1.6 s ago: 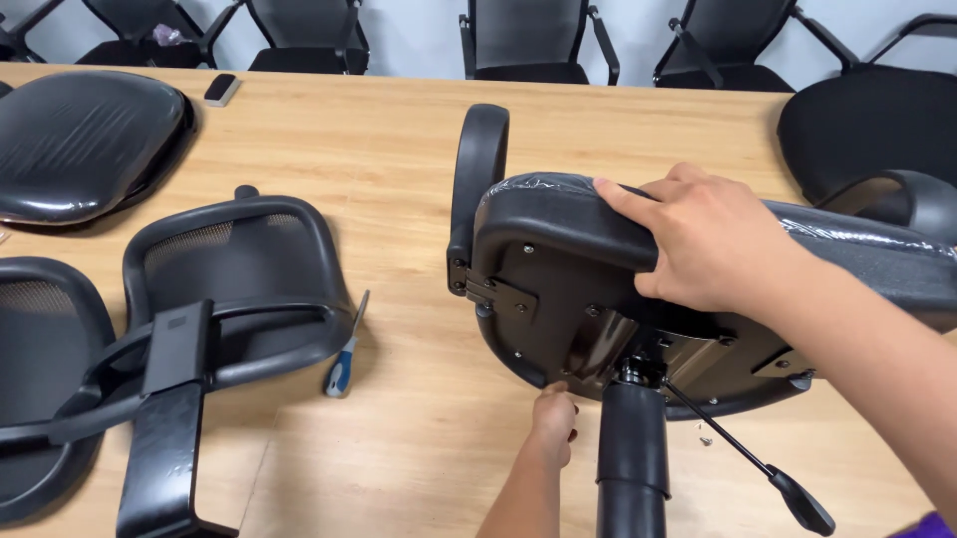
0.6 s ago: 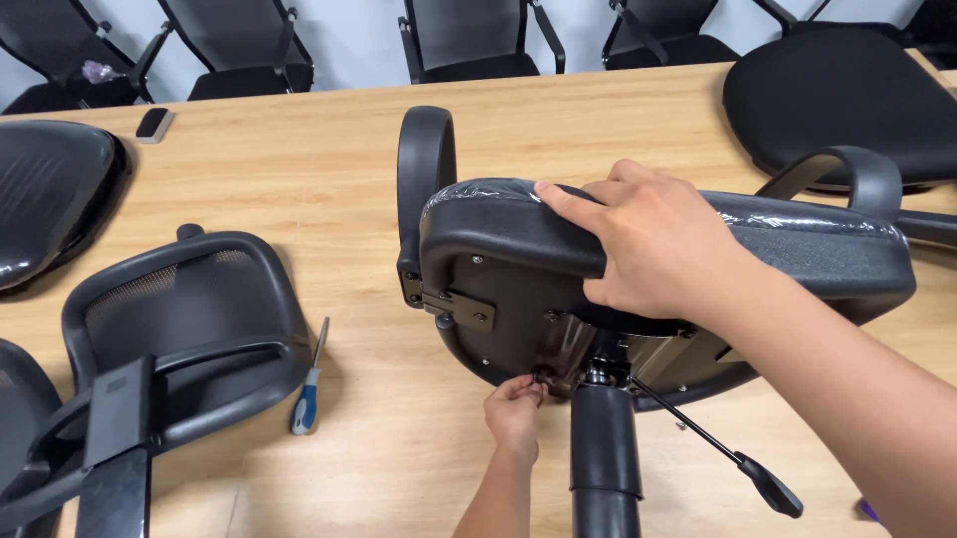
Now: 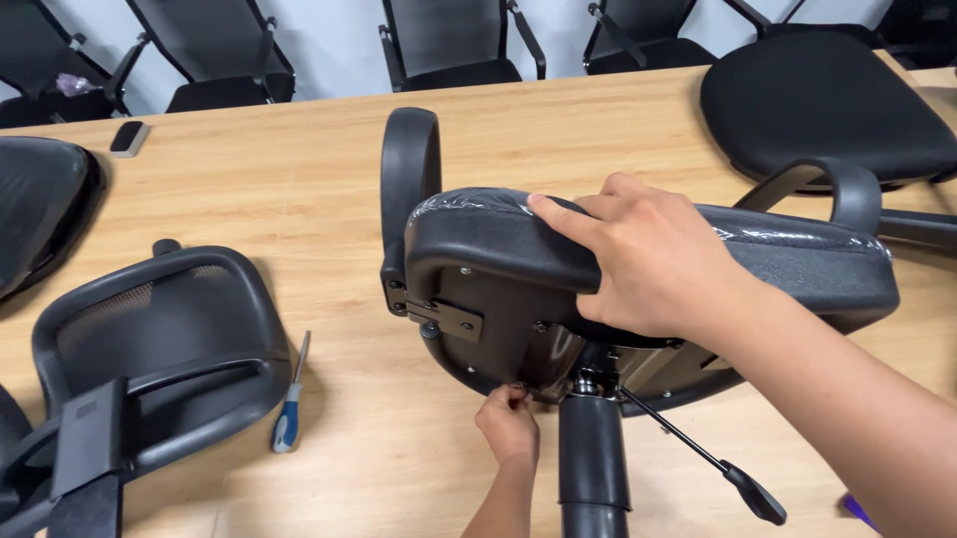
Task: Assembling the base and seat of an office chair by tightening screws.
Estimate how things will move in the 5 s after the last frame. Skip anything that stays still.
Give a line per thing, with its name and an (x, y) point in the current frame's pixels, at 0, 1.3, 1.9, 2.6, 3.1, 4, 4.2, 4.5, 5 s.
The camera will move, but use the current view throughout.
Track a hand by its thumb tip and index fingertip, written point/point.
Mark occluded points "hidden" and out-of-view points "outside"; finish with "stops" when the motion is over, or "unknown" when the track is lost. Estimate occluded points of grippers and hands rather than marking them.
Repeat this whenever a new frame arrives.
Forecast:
left hand: (518, 402)/(524, 393) (525, 396)/(516, 389) (526, 395)/(524, 395) (519, 395)/(521, 393) (527, 387)/(522, 387) (517, 393)/(523, 390) (517, 390)/(523, 388) (508, 391)/(511, 389) (464, 371)/(463, 342)
right hand: (595, 295)/(536, 195) (589, 296)/(531, 197) (585, 297)/(527, 197) (517, 420)/(518, 386) (522, 391)/(509, 393) (525, 391)/(512, 392) stops

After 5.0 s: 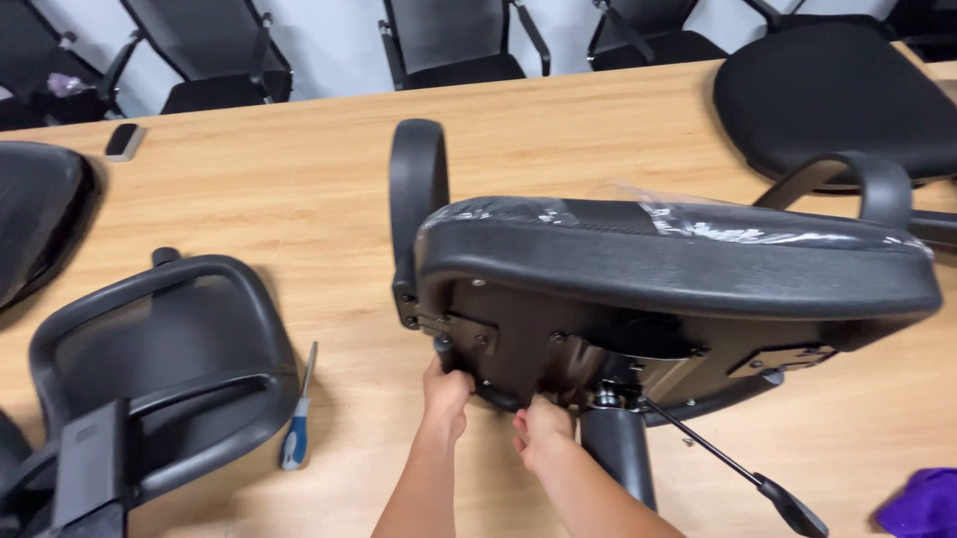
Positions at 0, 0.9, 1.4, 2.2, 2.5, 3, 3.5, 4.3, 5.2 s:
black office chair seat with armrests and gas lift: (634, 320) (635, 330) (613, 326) (591, 316) (610, 324) (621, 312) (626, 314) (585, 333) (593, 322)
small dark screw: hidden hidden hidden hidden hidden (533, 400) (537, 396) (553, 389) (549, 388)
left hand: (469, 385)/(467, 354) (472, 392)/(465, 351) (524, 407)/(524, 417) (514, 389)/(513, 388) (525, 400)/(526, 398) (518, 398)/(525, 392) (523, 404)/(526, 392) (474, 360)/(430, 327) (482, 380)/(450, 363)
right hand: (534, 398)/(524, 406) (575, 491)/(571, 488) (535, 408)/(531, 406) (557, 406)/(556, 407) (535, 399)/(535, 402) (537, 410)/(537, 406) (545, 399)/(541, 396) (558, 392)/(557, 393) (556, 390)/(552, 392)

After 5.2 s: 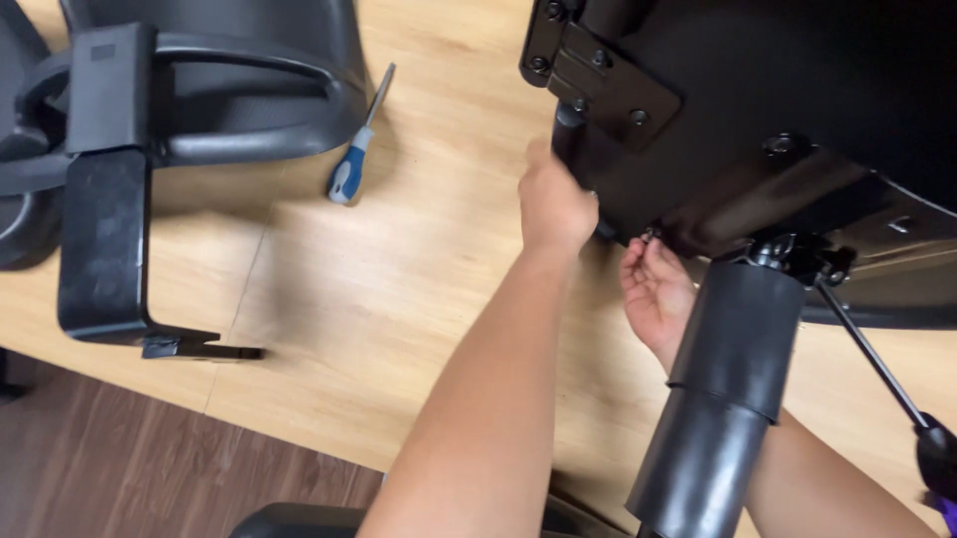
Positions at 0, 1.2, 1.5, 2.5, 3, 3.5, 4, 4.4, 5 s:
black office chair seat with armrests and gas lift: (852, 142) (869, 131) (739, 145) (860, 135) (819, 126) (812, 125) (822, 126) stops
small dark screw: (649, 236) (652, 233) (646, 228) (635, 257) (609, 268) (590, 259) (636, 236) stops
left hand: (586, 190)/(553, 153) (591, 187)/(564, 174) (598, 164)/(551, 117) (561, 185)/(542, 149) (591, 217)/(586, 211) (576, 167)/(529, 103) (583, 174)/(532, 110) stops
right hand: (658, 241)/(651, 242) (657, 243)/(650, 245) (647, 241)/(639, 241) (643, 263)/(631, 255) (619, 270)/(607, 270) (598, 266)/(583, 263) (639, 243)/(634, 244) stops

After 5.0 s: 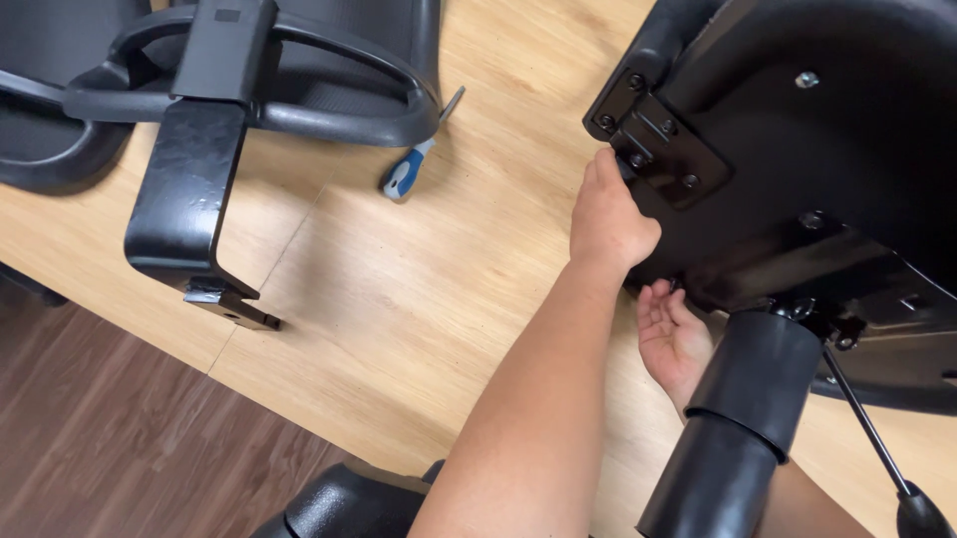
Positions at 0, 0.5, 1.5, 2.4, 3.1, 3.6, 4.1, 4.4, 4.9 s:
black office chair seat with armrests and gas lift: (879, 217) (877, 217) (888, 219) (903, 230) (898, 233) (900, 241) (911, 245) (893, 242) (906, 245)
small dark screw: (674, 284) (672, 283) (669, 284) (673, 288) (669, 291) (667, 295) (664, 286) (651, 293) (670, 292)
left hand: (642, 221)/(610, 150) (640, 222)/(609, 150) (635, 216)/(612, 150) (624, 211)/(622, 160) (621, 213)/(618, 162) (618, 208)/(621, 162) (624, 217)/(619, 166) (621, 216)/(616, 167) (618, 198)/(625, 178)
right hand: (678, 290)/(670, 288) (679, 288)/(672, 287) (682, 287)/(666, 291) (688, 288)/(647, 283) (677, 294)/(656, 294) (678, 295)/(656, 301) (670, 293)/(646, 290) (661, 296)/(643, 298) (661, 316)/(653, 315)

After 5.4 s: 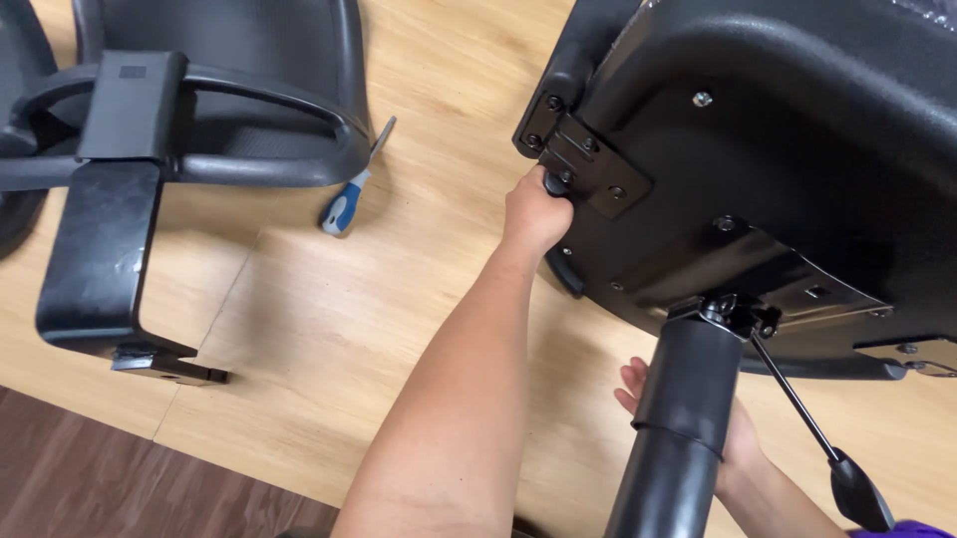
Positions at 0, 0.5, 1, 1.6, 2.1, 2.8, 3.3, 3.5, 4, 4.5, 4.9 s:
black office chair seat with armrests and gas lift: (815, 224) (810, 228) (785, 210) (808, 206) (818, 215) (814, 176) (801, 188) (809, 191) (818, 200) (807, 181) (810, 183)
left hand: (554, 203)/(562, 176) (560, 211)/(565, 177) (579, 231)/(543, 202) (561, 83)/outside (732, 74)/outside (716, 27)/outside (698, 51)/outside (675, 98)/outside (711, 55)/outside (682, 45)/outside (682, 35)/outside
right hand: (688, 364)/(656, 362) (706, 371)/(660, 369) (714, 369)/(685, 370) outside (703, 391)/(648, 383) (719, 367)/(665, 366) (713, 346)/(678, 344) (708, 343)/(674, 345) (712, 392)/(674, 388) (702, 415)/(657, 406) (684, 407)/(642, 402)

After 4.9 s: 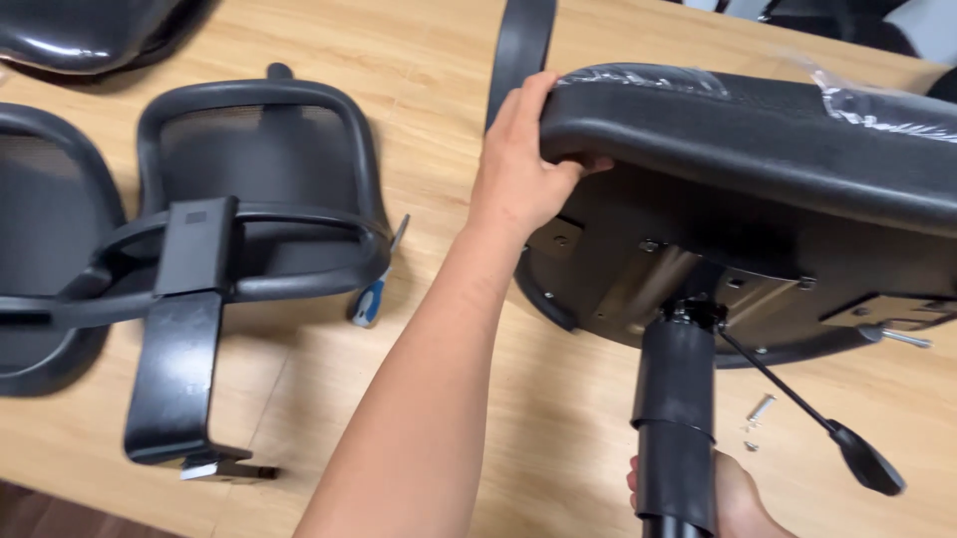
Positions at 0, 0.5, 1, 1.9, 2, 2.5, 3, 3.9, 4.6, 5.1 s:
black office chair seat with armrests and gas lift: (733, 239) (751, 240) (710, 231) (704, 237) (709, 242) (712, 248) (710, 252) (719, 253) (722, 242) (737, 238)
left hand: (593, 158)/(556, 70) (616, 265)/(559, 225) (547, 290)/(532, 283) (547, 259)/(511, 239) (546, 263)/(512, 247) (534, 273)/(511, 244) (522, 275)/(507, 241) (521, 277)/(506, 242) (532, 286)/(509, 261) (675, 317)/(664, 346)
right hand: (677, 443)/(639, 443) (722, 358)/(697, 361) (798, 318)/(790, 313) (774, 362)/(760, 373) (770, 365)/(759, 375) (758, 373)/(752, 391) (751, 377)/(748, 391) (761, 382)/(760, 393) (759, 373)/(754, 386) (842, 322)/(807, 299)

